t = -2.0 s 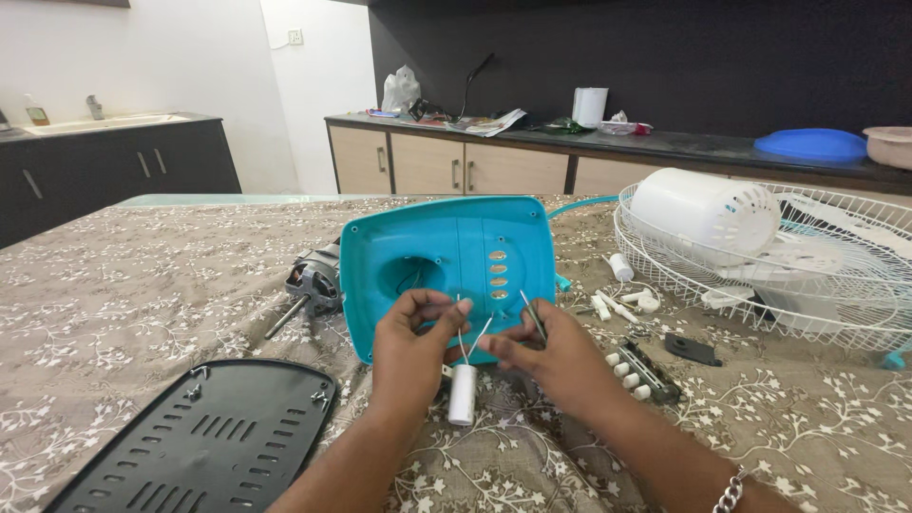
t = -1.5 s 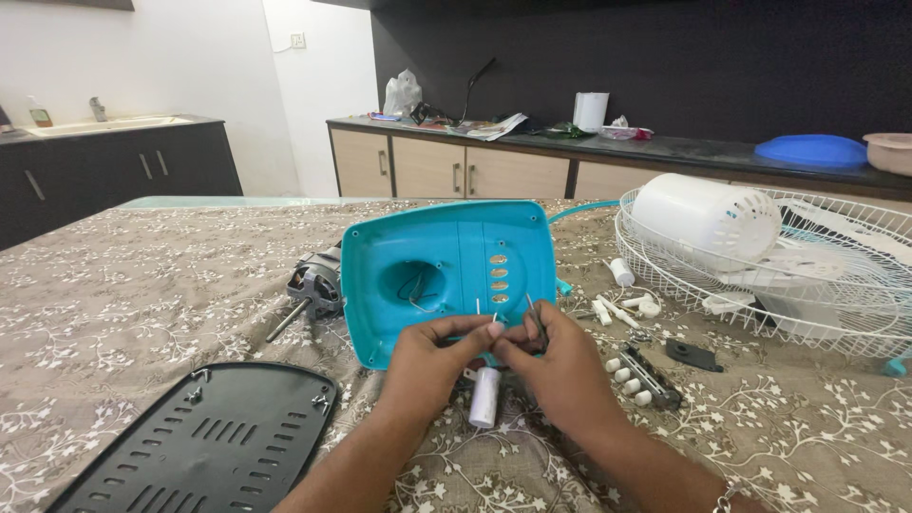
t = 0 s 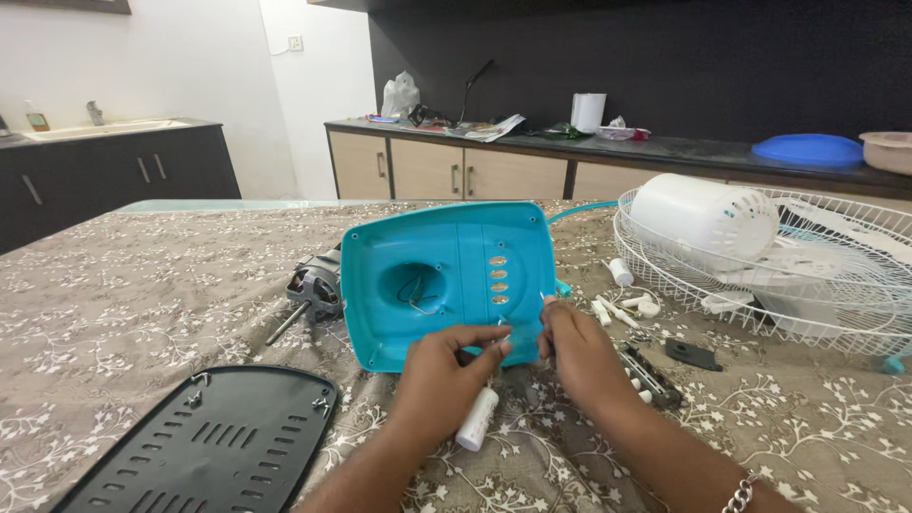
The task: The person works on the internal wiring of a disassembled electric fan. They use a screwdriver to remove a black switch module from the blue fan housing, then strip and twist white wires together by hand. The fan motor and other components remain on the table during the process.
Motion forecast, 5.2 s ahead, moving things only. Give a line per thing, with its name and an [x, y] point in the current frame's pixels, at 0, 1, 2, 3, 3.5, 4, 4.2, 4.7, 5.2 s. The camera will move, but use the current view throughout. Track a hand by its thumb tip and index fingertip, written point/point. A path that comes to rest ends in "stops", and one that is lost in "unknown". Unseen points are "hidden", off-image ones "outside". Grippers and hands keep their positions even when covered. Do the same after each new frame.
white cylindrical capacitor with wires: [477, 418] [467, 412] [477, 402] [455, 443] [487, 398] [493, 398] [501, 409] [505, 407] [509, 329]
green-handled hand tool: [544, 301] [502, 326] hidden hidden hidden hidden hidden hidden hidden
left hand: [503, 351]/[504, 336] [493, 338]/[494, 324] [476, 324]/[471, 310] [499, 359]/[505, 339] [466, 316]/[469, 314] [462, 316]/[463, 317] [472, 318]/[478, 318] [475, 319]/[485, 320] [458, 311]/[477, 329]
right hand: [554, 306]/[540, 332] [515, 330]/[516, 366] [525, 323]/[524, 361] [519, 322]/[518, 356] [571, 325]/[582, 313] [503, 360]/[509, 362] [479, 368]/[480, 345] [477, 343]/[472, 333] [513, 338]/[500, 311]

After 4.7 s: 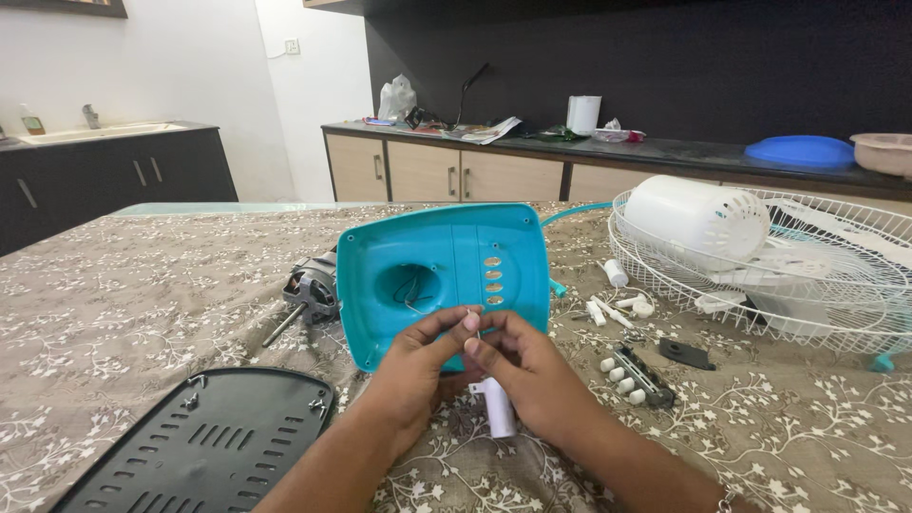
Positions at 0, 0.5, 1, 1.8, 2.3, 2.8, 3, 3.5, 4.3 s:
white cylindrical capacitor with wires: [499, 408] [502, 330] [497, 341] [554, 417] [515, 313] [515, 312] [513, 313] [559, 409] hidden
left hand: [469, 320]/[479, 321] [452, 312]/[471, 330] [475, 340]/[481, 362] [462, 330]/[464, 327] [469, 332]/[478, 364] [466, 343]/[471, 362] [460, 339]/[468, 359] [466, 336]/[464, 330] [462, 335]/[463, 353]
right hand: [470, 344]/[466, 334] [506, 338]/[492, 312] [503, 353]/[483, 317] [493, 330]/[482, 346] [496, 355]/[495, 340] [497, 358]/[492, 341] [496, 360]/[488, 344] [488, 334]/[480, 347] [488, 348]/[484, 337]

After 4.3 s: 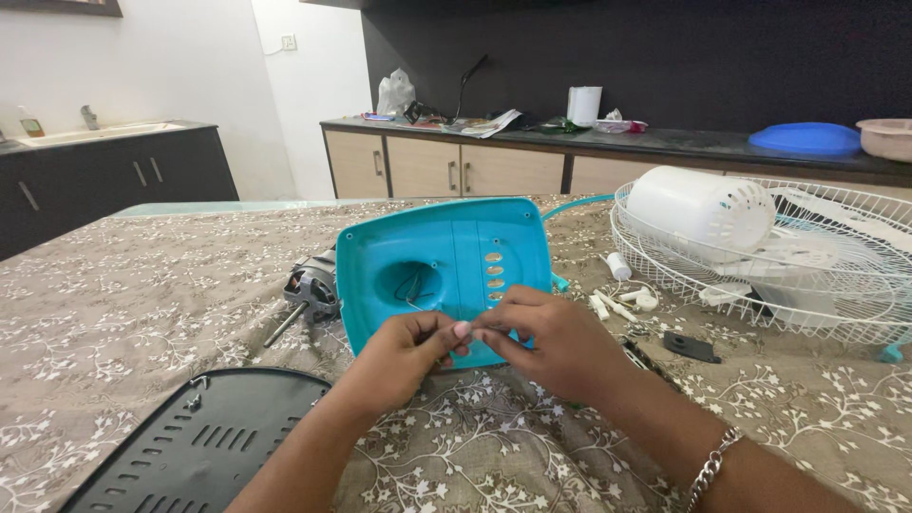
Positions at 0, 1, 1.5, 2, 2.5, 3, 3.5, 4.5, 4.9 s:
white cylindrical capacitor with wires: hidden [510, 329] [509, 316] [505, 326] [510, 313] [508, 326] [510, 314] [508, 330] [555, 392]
left hand: [462, 329]/[463, 348] [463, 325]/[471, 344] [433, 298]/[450, 341] [451, 321]/[451, 339] [415, 284]/[444, 329] [457, 325]/[458, 343] [428, 293]/[450, 331] [434, 305]/[458, 360] [457, 338]/[453, 345]
right hand: [488, 342]/[483, 331] [486, 341]/[481, 332] [479, 318]/[477, 314] [477, 333]/[474, 328] [478, 313]/[478, 310] [479, 340]/[480, 329] [480, 316]/[476, 316] [478, 344]/[477, 340] [482, 337]/[490, 350]

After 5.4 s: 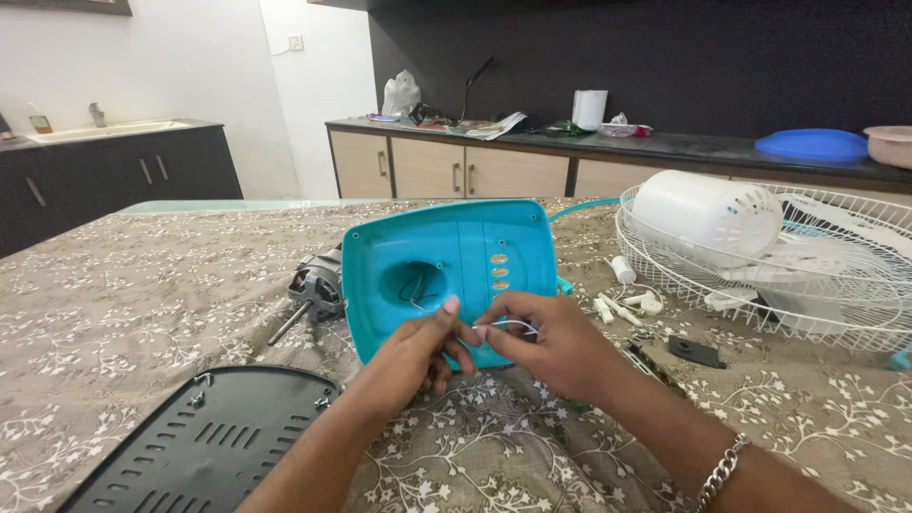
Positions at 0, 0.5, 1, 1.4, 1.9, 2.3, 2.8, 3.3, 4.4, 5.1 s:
white cylindrical capacitor with wires: [517, 325] [553, 389] [519, 327] [566, 389] [514, 326] [560, 386] [522, 322] [562, 382] [521, 321] [562, 383]
left hand: [445, 303]/[471, 346] [465, 333]/[457, 333] [461, 312]/[471, 351] [464, 348]/[462, 343] [447, 308]/[468, 358] [468, 340]/[470, 349] [449, 308]/[475, 353] [466, 336]/[464, 341] [457, 314]/[467, 345] [461, 327]/[458, 337]
right hand: [487, 337]/[486, 335] [491, 335]/[492, 346] [491, 337]/[490, 328] [492, 334]/[497, 351] [485, 341]/[488, 341] [494, 334]/[501, 347] [494, 332]/[495, 328] [490, 322]/[501, 335] stops

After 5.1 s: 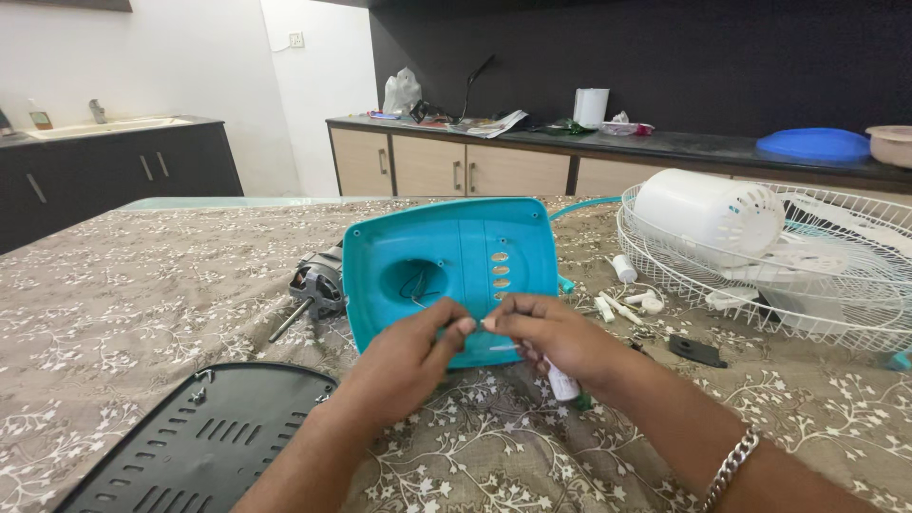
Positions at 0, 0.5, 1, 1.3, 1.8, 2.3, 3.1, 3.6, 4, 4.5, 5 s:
white cylindrical capacitor with wires: [561, 382] [519, 328] [521, 317] [516, 326] [532, 302] [494, 358] [499, 363] [496, 378] [506, 291] [522, 326] [520, 375]
left hand: [461, 327]/[459, 336] [466, 324]/[476, 348] [460, 316]/[467, 342] [466, 328]/[465, 349] [445, 306]/[442, 318] [437, 284]/[457, 294] [459, 311]/[426, 312] [441, 291]/[456, 313] [475, 318]/[475, 342] [465, 319]/[460, 326] [465, 323]/[474, 341]
right hand: [495, 323]/[497, 335] [491, 339]/[485, 332] [494, 320]/[494, 322] [491, 337]/[492, 333] [507, 304]/[501, 302] [499, 316]/[488, 301] [497, 305]/[493, 305] [490, 330]/[483, 317] [493, 336]/[491, 325] [493, 331]/[496, 320] [491, 342]/[486, 326]

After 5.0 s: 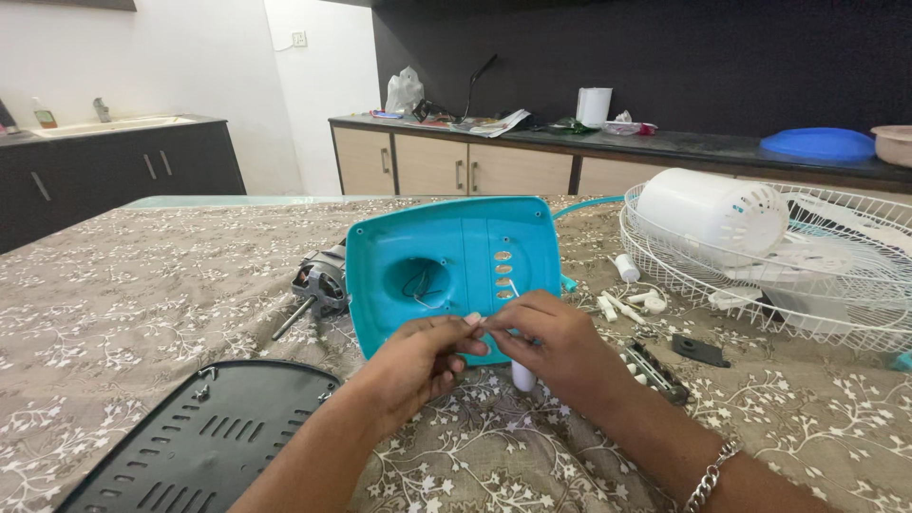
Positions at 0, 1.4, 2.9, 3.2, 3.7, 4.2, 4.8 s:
white cylindrical capacitor with wires: [523, 375] [520, 338] [561, 378] [512, 322] [567, 386] [509, 333] [563, 383]
left hand: [468, 322]/[477, 339] [479, 327]/[481, 345] [458, 316]/[457, 314] [444, 296]/[476, 338] [477, 335]/[481, 343] [447, 300]/[478, 348] [478, 328]/[478, 343]
right hand: [495, 341]/[489, 325] [498, 345]/[500, 340] [499, 312]/[512, 328] [494, 331]/[497, 324] [495, 333]/[498, 343] [493, 341]/[497, 337] [496, 334]/[494, 340]

